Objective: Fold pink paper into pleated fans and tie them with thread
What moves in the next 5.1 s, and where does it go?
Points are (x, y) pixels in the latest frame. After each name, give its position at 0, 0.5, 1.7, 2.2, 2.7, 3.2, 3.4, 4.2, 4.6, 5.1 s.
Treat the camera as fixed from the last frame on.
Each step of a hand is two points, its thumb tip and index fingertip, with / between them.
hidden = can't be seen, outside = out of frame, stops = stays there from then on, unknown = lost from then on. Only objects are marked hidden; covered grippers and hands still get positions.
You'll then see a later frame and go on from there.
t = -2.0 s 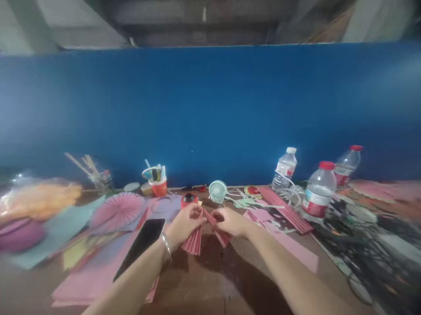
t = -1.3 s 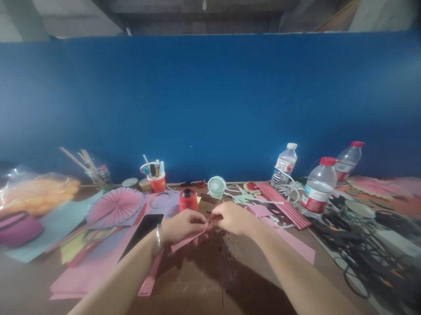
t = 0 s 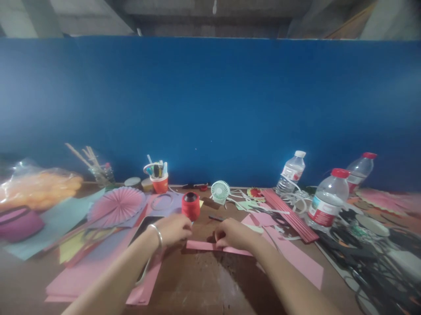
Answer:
roll of double-sided tape: (162, 203) (160, 202) (191, 189) (197, 196) (185, 193) (193, 197) (189, 196) (192, 200) (194, 213) (190, 204)
right hand: (222, 247)/(220, 247) (223, 202)/(221, 193) (213, 191)/(207, 182) (213, 194)/(205, 186) (205, 199)/(202, 200) (208, 200)/(209, 202) (209, 199)/(208, 204) (215, 200)/(214, 204) (271, 164)/(268, 167) (241, 181)/(235, 168)

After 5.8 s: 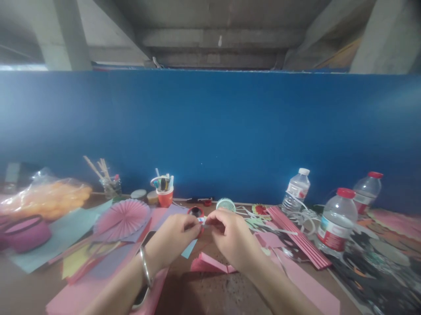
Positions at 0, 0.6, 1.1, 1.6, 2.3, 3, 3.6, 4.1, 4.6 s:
pleated pink paper fan: (224, 269) (224, 269) (224, 269) (228, 268) (223, 258) (204, 217) (205, 219) (206, 221) (202, 229)
roll of double-sided tape: (198, 221) (197, 224) (179, 225) (160, 225) (160, 225) (160, 225) (160, 225) (160, 225) hidden
white strip of tape: hidden (207, 219) (251, 238) (248, 246) (239, 242) (223, 262) (223, 266) (221, 267) (218, 253)
left hand: (199, 227)/(195, 241) (195, 218)/(196, 235) (176, 224)/(176, 222) (205, 266)/(201, 267) (203, 235)/(205, 235) (205, 215)/(206, 209) (204, 224)/(206, 216) (205, 226)/(210, 219) (185, 210)/(190, 198)
right hand: (214, 228)/(206, 227) (218, 222)/(215, 230) (232, 207)/(232, 207) (235, 200)/(238, 198) (251, 190)/(254, 194) (208, 215)/(211, 223) (206, 217)/(210, 228) (204, 219)/(209, 229) (199, 227)/(206, 225)

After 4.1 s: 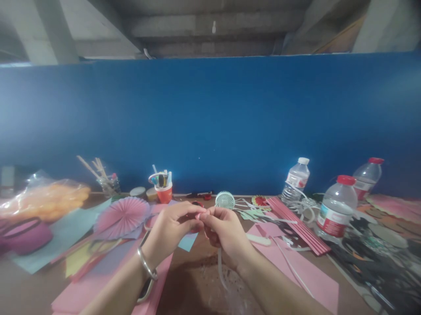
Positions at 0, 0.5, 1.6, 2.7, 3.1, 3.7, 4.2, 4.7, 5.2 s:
pleated pink paper fan: (201, 216) (196, 225) (188, 224) (182, 245) (191, 236) (188, 235) (187, 238) (198, 221) (194, 217)
white strip of tape: (220, 261) (216, 246) (206, 240) (191, 229) (193, 220) (192, 218) (190, 220) (203, 204) hidden
left hand: (202, 220)/(207, 213) (182, 205)/(187, 193) (172, 196)/(174, 188) (177, 198)/(174, 185) (195, 211)/(192, 223) (192, 204)/(193, 208) (190, 206)/(193, 206) (202, 213)/(206, 205) (192, 215)/(194, 217)
right hand: (201, 214)/(206, 224) (196, 222)/(203, 220) (198, 224)/(199, 237) (190, 229)/(191, 240) (194, 222)/(196, 233) (192, 225)/(192, 233) (191, 228)/(192, 241) (200, 212)/(198, 225) (201, 212)/(202, 223)

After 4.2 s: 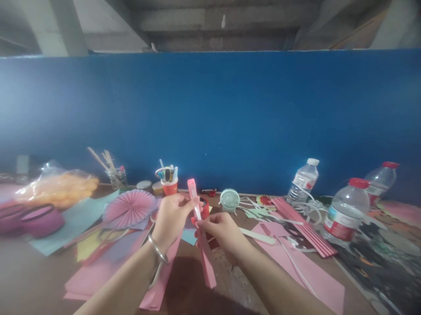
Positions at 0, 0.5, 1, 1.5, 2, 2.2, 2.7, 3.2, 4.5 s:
pleated pink paper fan: (201, 229) (209, 214) (207, 210) (207, 209) (206, 206) (208, 214) (209, 216) (203, 218) (197, 207)
white strip of tape: (198, 214) (211, 199) hidden hidden hidden hidden hidden (202, 210) (197, 205)
left hand: (198, 200)/(201, 200) (210, 207)/(213, 200) (199, 209)/(202, 211) (193, 207)/(202, 205) (194, 203)/(202, 197) (202, 210)/(208, 212) (206, 212)/(210, 219) (200, 203)/(195, 219) (194, 197)/(193, 211)
right hand: (198, 222)/(199, 234) (208, 207)/(206, 220) (208, 206)/(209, 217) (211, 208)/(211, 213) (210, 207)/(213, 219) (209, 208)/(212, 222) (207, 210)/(213, 228) (204, 214)/(210, 232) (201, 214)/(204, 235)

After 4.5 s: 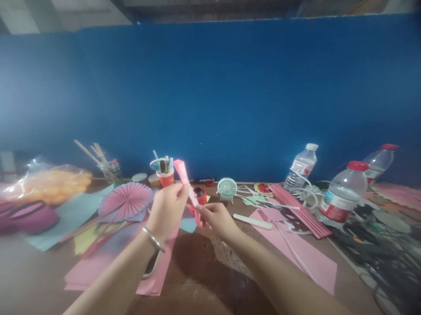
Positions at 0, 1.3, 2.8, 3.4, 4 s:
pleated pink paper fan: (193, 197) (183, 198) (190, 208) (179, 204) (205, 237)
white strip of tape: (192, 195) (182, 200) (184, 207) (175, 202) (206, 243)
left hand: (189, 187)/(188, 201) (182, 182)/(183, 190) (189, 182)/(189, 189) (177, 177)/(179, 180) (203, 193)/(204, 194)
right hand: (197, 203)/(200, 224) (191, 214)/(188, 229) (192, 208)/(188, 229) (188, 218)/(184, 231) (205, 199)/(205, 204)

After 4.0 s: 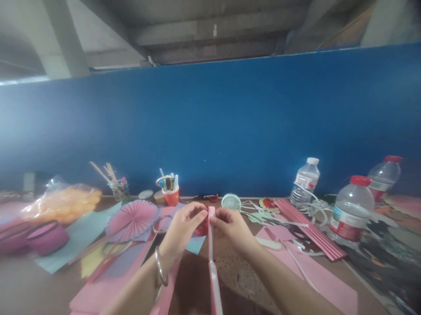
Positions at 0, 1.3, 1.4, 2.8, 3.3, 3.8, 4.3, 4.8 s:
pleated pink paper fan: (212, 258) (212, 224) (213, 227) (182, 200) (188, 205) (210, 218) (212, 211) (212, 210)
white strip of tape: (212, 264) (213, 224) (213, 228) (245, 209) (269, 233) stops
left hand: (208, 211)/(209, 212) (210, 218)/(213, 225) (208, 219)/(211, 227) (158, 194)/(161, 192) (164, 195)/(168, 192) (190, 203)/(193, 204) (204, 209)/(201, 205) (206, 209)/(206, 208)
right hand: (210, 217)/(211, 223) (217, 215)/(209, 220) (218, 217)/(209, 221) (258, 191)/(263, 197) (224, 224)/(219, 208) (212, 223)/(211, 217) (216, 212)/(214, 211) (218, 211)/(215, 207)

